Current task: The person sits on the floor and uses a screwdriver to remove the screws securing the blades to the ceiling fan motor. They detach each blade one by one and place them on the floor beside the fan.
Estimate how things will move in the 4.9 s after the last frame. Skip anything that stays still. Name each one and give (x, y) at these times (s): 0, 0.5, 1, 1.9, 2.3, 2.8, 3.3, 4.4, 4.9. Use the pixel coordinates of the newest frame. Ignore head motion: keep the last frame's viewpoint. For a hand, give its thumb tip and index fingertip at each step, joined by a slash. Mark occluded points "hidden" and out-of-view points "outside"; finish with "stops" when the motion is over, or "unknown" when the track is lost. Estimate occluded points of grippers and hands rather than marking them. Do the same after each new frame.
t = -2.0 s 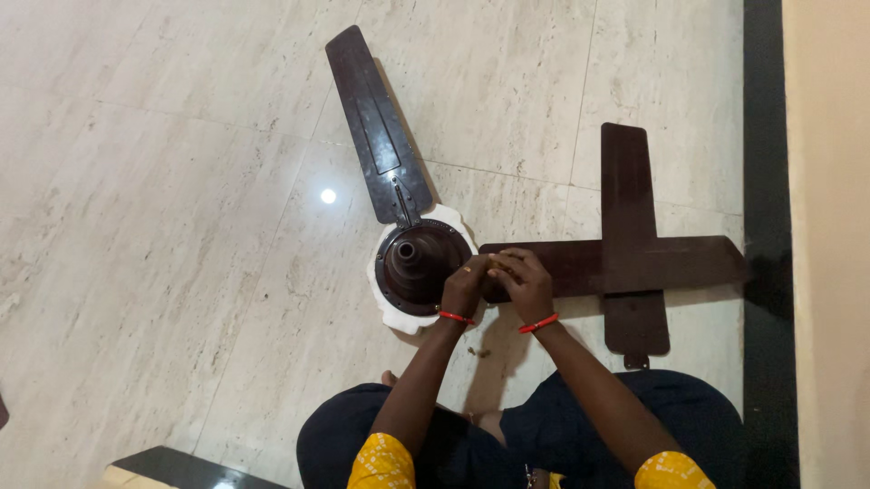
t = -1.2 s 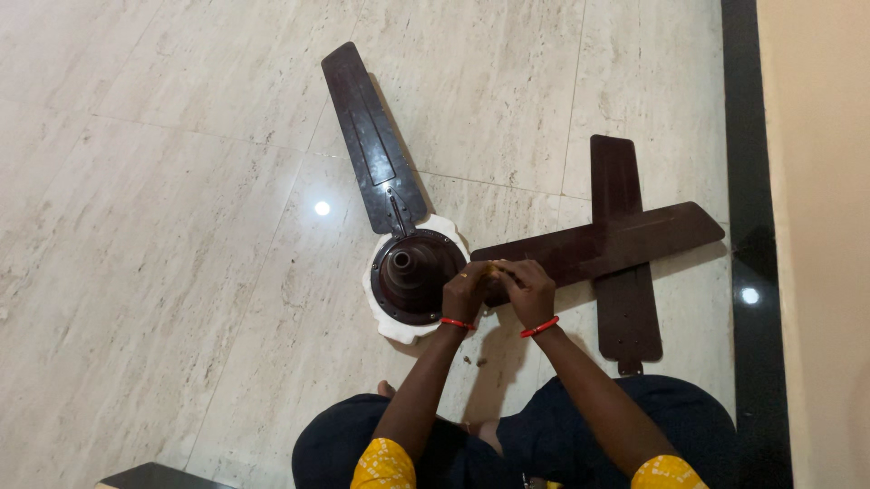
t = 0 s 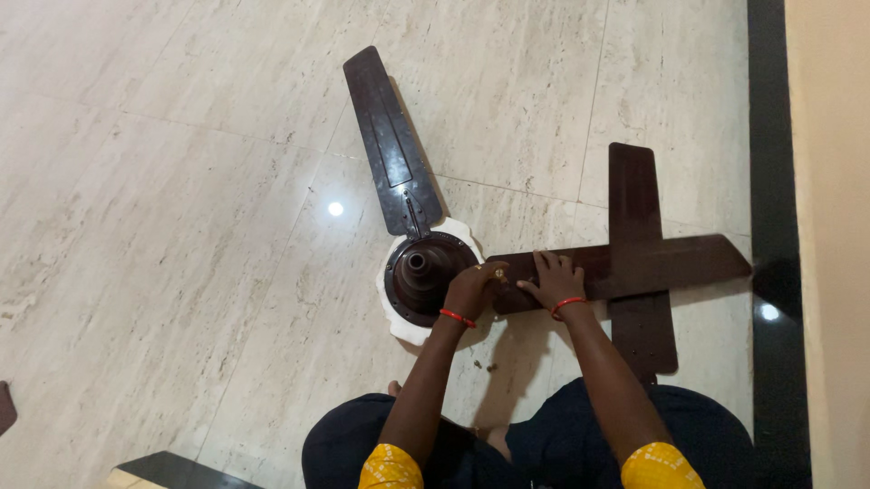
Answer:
yellow-handled screwdriver: (498, 274) (483, 263) (490, 260) (499, 267) (504, 274) (511, 285) (504, 286) (541, 254) (525, 260)
dark brown fan blade: (617, 270) (620, 337) (636, 335) stops
left hand: (500, 281)/(506, 264) (493, 262)/(488, 253) (496, 266)/(502, 249) (506, 278)/(493, 274) (506, 276)/(500, 275) (505, 284)/(509, 274) (501, 279)/(500, 274) (502, 263)/(502, 267) (459, 254)/(453, 232)
right hand: (513, 281)/(535, 244) (508, 296)/(541, 280) outside/(544, 436) (534, 447)/(514, 438) (517, 305)/(513, 273) (510, 290)/(513, 275) (507, 291)/(506, 277) (566, 250)/(556, 242) (536, 259)/(537, 255)

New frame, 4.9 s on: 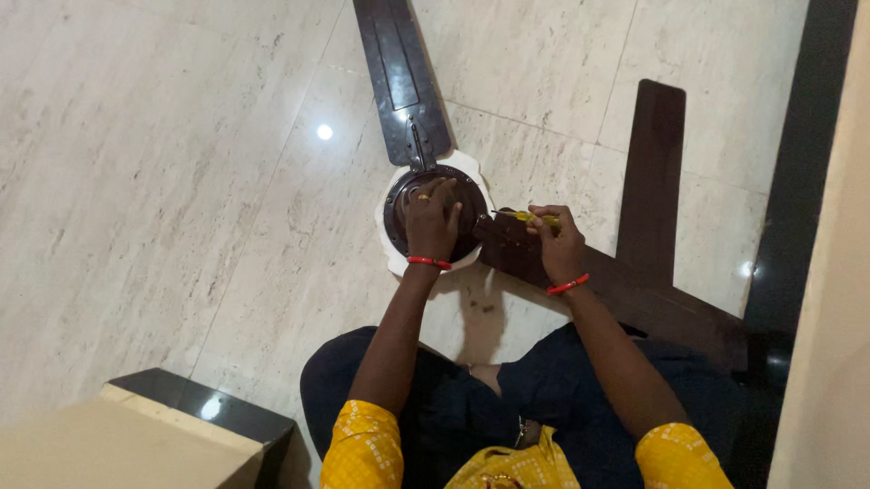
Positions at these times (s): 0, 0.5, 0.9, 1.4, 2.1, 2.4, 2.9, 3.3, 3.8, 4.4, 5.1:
yellow-handled screwdriver: (526, 217) (505, 223) (503, 220) (508, 232) (505, 233) (512, 231) (500, 238) (494, 238) (506, 236) (495, 227) (493, 223)
dark brown fan blade: (612, 289) (612, 289) (612, 289) (612, 289) (612, 289) (612, 289) (634, 287) (627, 269) (612, 312) (614, 314) (618, 307)
left hand: (458, 206)/(453, 182) (470, 207)/(475, 191) (488, 229)/(498, 197) (501, 237)/(504, 222) (514, 237)/(496, 228) (500, 236)/(513, 220) (500, 244)/(510, 228) (489, 244)/(500, 225) (504, 247)/(512, 228) (496, 238)/(499, 213) (500, 234)/(497, 195)
right hand: (537, 217)/(538, 213) (521, 230)/(520, 219) (513, 225)/(509, 201) (506, 232)/(515, 200) (510, 231)/(505, 222) (511, 229)/(509, 215) (495, 240)/(508, 203) (514, 235)/(544, 182) (508, 261)/(540, 255) (509, 260)/(533, 246) (506, 240)/(500, 206)

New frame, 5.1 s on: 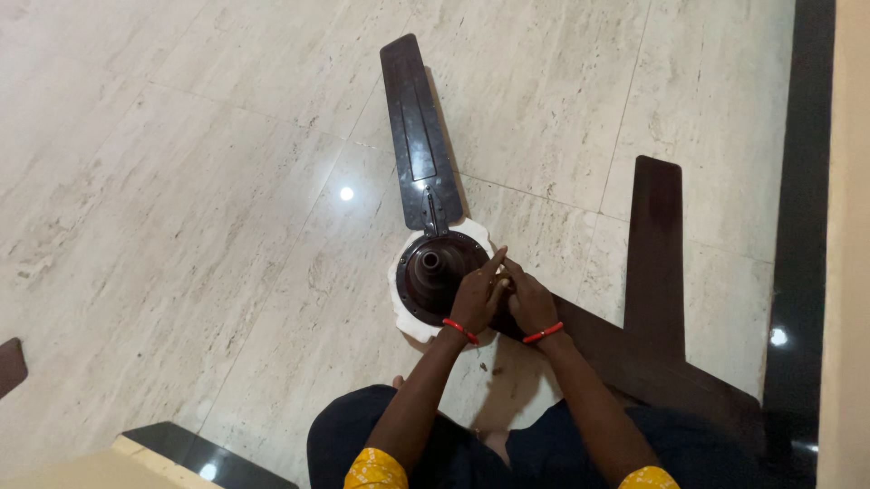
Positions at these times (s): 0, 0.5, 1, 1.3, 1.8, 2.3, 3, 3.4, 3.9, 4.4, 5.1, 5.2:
yellow-handled screwdriver: (500, 272) (529, 266) (532, 255) (526, 254) (510, 269) (509, 269) (495, 263) (496, 270) (497, 272) (485, 271) hidden hidden
dark brown fan blade: (631, 363) (631, 363) (631, 363) (631, 363) (631, 363) (631, 363) (631, 363) (631, 363) (623, 323) (616, 274) (626, 282) (626, 282)
left hand: (507, 281)/(504, 246) (449, 250)/(438, 230) (431, 250)/(426, 240) (431, 248)/(427, 237) (431, 247)/(428, 237) (436, 247)/(433, 238) (439, 246)/(436, 237) (439, 247)/(435, 236) (440, 247)/(435, 237) (476, 276)/(489, 247) (498, 291)/(498, 266) (495, 287)/(496, 265)
right hand: (513, 288)/(506, 256) (539, 251)/(549, 250) (547, 246)/(550, 244) (536, 250)/(542, 247) (514, 263)/(522, 258) (528, 242)/(526, 251) (485, 231)/(483, 255) (486, 254)/(505, 258) (502, 273)/(513, 264) (482, 279)/(489, 262) (486, 283)/(494, 272) (484, 282)/(495, 273)

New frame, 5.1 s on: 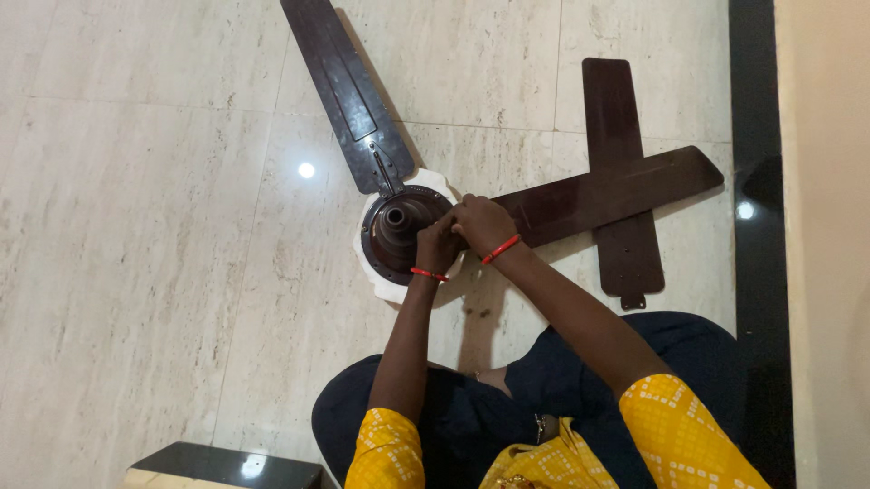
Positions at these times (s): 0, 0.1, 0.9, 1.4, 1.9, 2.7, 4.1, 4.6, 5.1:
yellow-handled screwdriver: hidden hidden hidden (454, 221) (462, 211) (457, 212) (462, 207) (463, 205) (458, 210)
left hand: (468, 236)/(463, 211) (465, 232)/(461, 210) (464, 226)/(459, 210) (459, 228)/(460, 212) (457, 222)/(457, 208) stops
right hand: (454, 230)/(460, 217) (451, 230)/(461, 219) (451, 209)/(473, 210) (454, 221)/(462, 208) (455, 221)/(471, 211) (466, 209)/(455, 198) (468, 210)/(467, 182) (468, 210)/(464, 185) (461, 211)/(452, 192)

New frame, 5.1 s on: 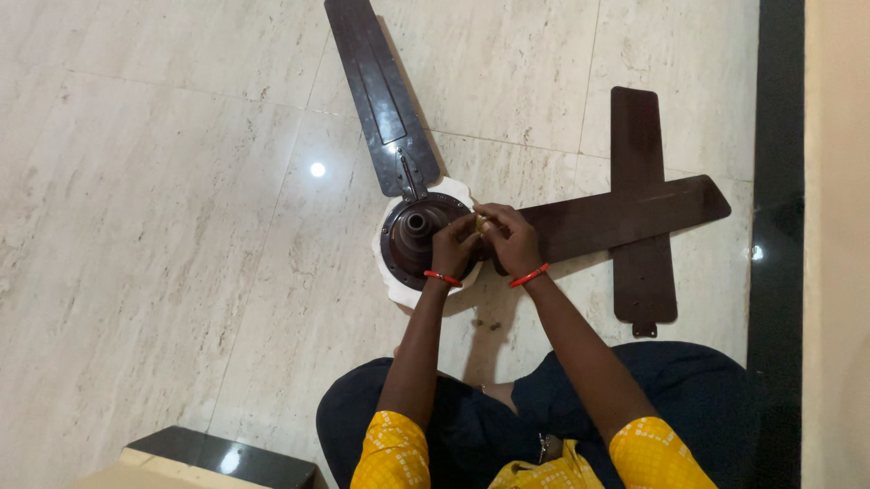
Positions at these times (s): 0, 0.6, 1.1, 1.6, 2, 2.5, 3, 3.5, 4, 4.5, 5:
yellow-handled screwdriver: (480, 224) (482, 226) (487, 220) (582, 287) (533, 287) (531, 284) (526, 276) (509, 237) (504, 233) stops
left hand: (479, 235)/(477, 216) (482, 237)/(479, 207) (470, 235)/(478, 213) (469, 233)/(471, 230) (477, 219)/(474, 221) (475, 222)/(474, 220) (474, 255)/(462, 219) (391, 226)/(390, 216) (379, 222)/(379, 212) stops
right hand: (485, 225)/(478, 206) (490, 227)/(479, 211) (499, 223)/(495, 202) (592, 284)/(595, 266) (541, 284)/(537, 266) (537, 281)/(532, 265) (529, 263)/(536, 257) (520, 242)/(522, 229) (518, 242)/(519, 229) (517, 245)/(518, 232) (513, 247)/(513, 234)

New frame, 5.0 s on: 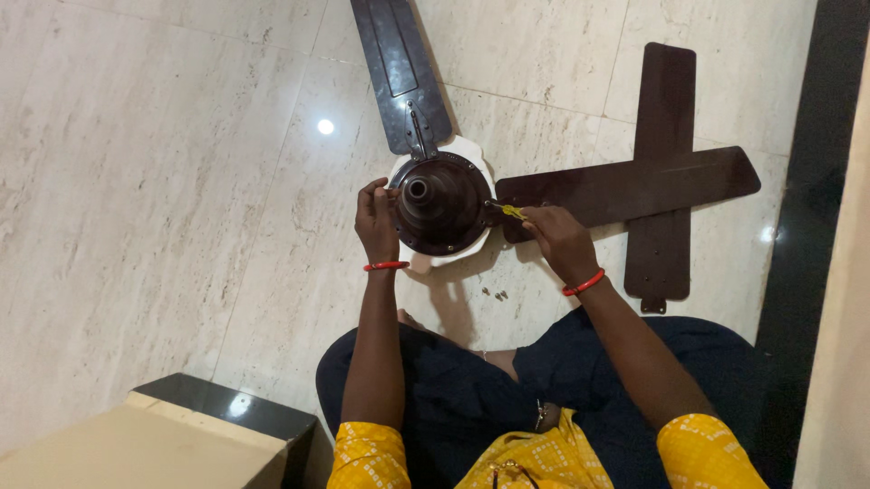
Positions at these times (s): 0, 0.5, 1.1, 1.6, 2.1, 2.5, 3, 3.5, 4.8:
yellow-handled screwdriver: (510, 211) (507, 211) (505, 207) (501, 221) (503, 220) (504, 225) (504, 226) (546, 220) hidden
left hand: (378, 189)/(386, 181) (386, 190)/(395, 183) (477, 217)/(483, 196) (501, 236)/(503, 217) (499, 234)/(501, 208) (504, 237)/(498, 205) (495, 240)/(500, 200) (470, 218)/(476, 196) (492, 229)/(482, 224)
right hand: (525, 225)/(526, 210) (516, 225)/(513, 202) (534, 222)/(520, 208) (511, 241)/(504, 222) (517, 233)/(507, 211) (508, 243)/(507, 227) (506, 243)/(505, 230) (565, 203)/(561, 192) (566, 190)/(559, 183)

